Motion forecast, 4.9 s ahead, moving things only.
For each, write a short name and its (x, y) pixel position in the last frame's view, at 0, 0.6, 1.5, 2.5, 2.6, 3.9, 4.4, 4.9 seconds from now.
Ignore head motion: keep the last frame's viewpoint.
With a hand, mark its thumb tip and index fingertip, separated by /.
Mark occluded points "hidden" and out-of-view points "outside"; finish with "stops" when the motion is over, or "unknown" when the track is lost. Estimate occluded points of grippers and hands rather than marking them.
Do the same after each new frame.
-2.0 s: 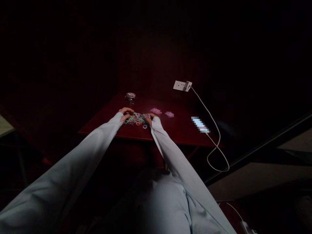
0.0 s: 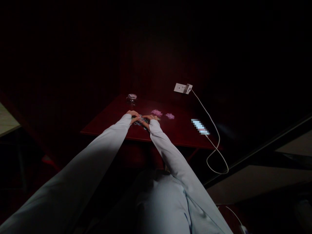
left hand: (141, 116)/(139, 119) (144, 116)/(141, 119) (142, 115)/(143, 115) (146, 119)/(145, 116) (146, 120)/(146, 117) (144, 117)/(143, 119) stops
right hand: (140, 121)/(141, 118) (141, 117)/(141, 118) (144, 114)/(145, 117) stops

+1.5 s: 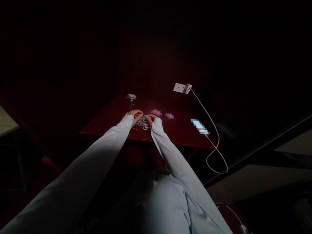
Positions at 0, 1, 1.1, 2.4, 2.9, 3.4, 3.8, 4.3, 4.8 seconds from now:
left hand: (142, 115)/(142, 115) (145, 119)/(145, 116) (146, 120)/(145, 117) (143, 117)/(142, 119) (143, 116)/(143, 119) (143, 118)/(142, 120) (141, 113)/(139, 117) stops
right hand: (144, 114)/(145, 117) (143, 114)/(144, 118) (143, 114)/(144, 118) (143, 115)/(143, 120) (142, 114)/(143, 121) (144, 114)/(142, 119) (145, 115)/(143, 119) (135, 126)/(137, 124) (135, 126)/(137, 127)

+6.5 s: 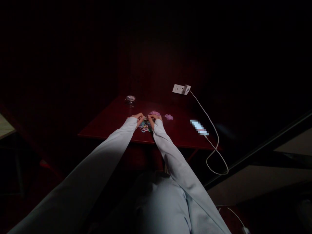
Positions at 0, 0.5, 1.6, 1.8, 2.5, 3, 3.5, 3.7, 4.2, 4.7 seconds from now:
right hand: (147, 115)/(146, 117) (168, 117)/(164, 123) (151, 117)/(149, 120) (146, 118)/(146, 120) (157, 116)/(155, 119) (159, 115)/(159, 119) (153, 115)/(151, 115) (145, 119)/(144, 118) (147, 118)/(146, 121) (146, 119)/(146, 122)

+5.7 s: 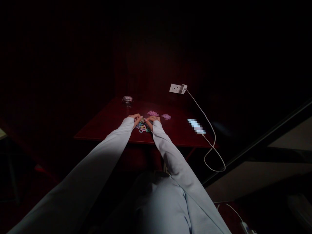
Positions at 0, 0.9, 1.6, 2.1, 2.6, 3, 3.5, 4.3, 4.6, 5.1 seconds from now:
right hand: (144, 119)/(143, 121) (144, 119)/(144, 122) (159, 116)/(158, 118) (158, 117)/(158, 119) (158, 119)/(158, 119) (155, 116)/(154, 116) (145, 114)/(143, 120) (142, 118)/(142, 121) stops

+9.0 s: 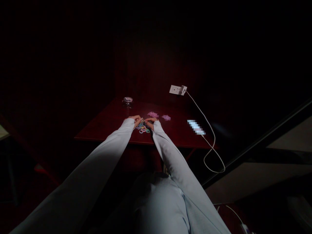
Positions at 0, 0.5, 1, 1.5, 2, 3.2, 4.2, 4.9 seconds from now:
right hand: (143, 121)/(144, 122) (143, 121)/(144, 121) (143, 121)/(144, 121) (143, 122)/(143, 122) (143, 121)/(144, 122) (144, 121)/(144, 122) (159, 120)/(158, 120) (157, 120)/(157, 121)

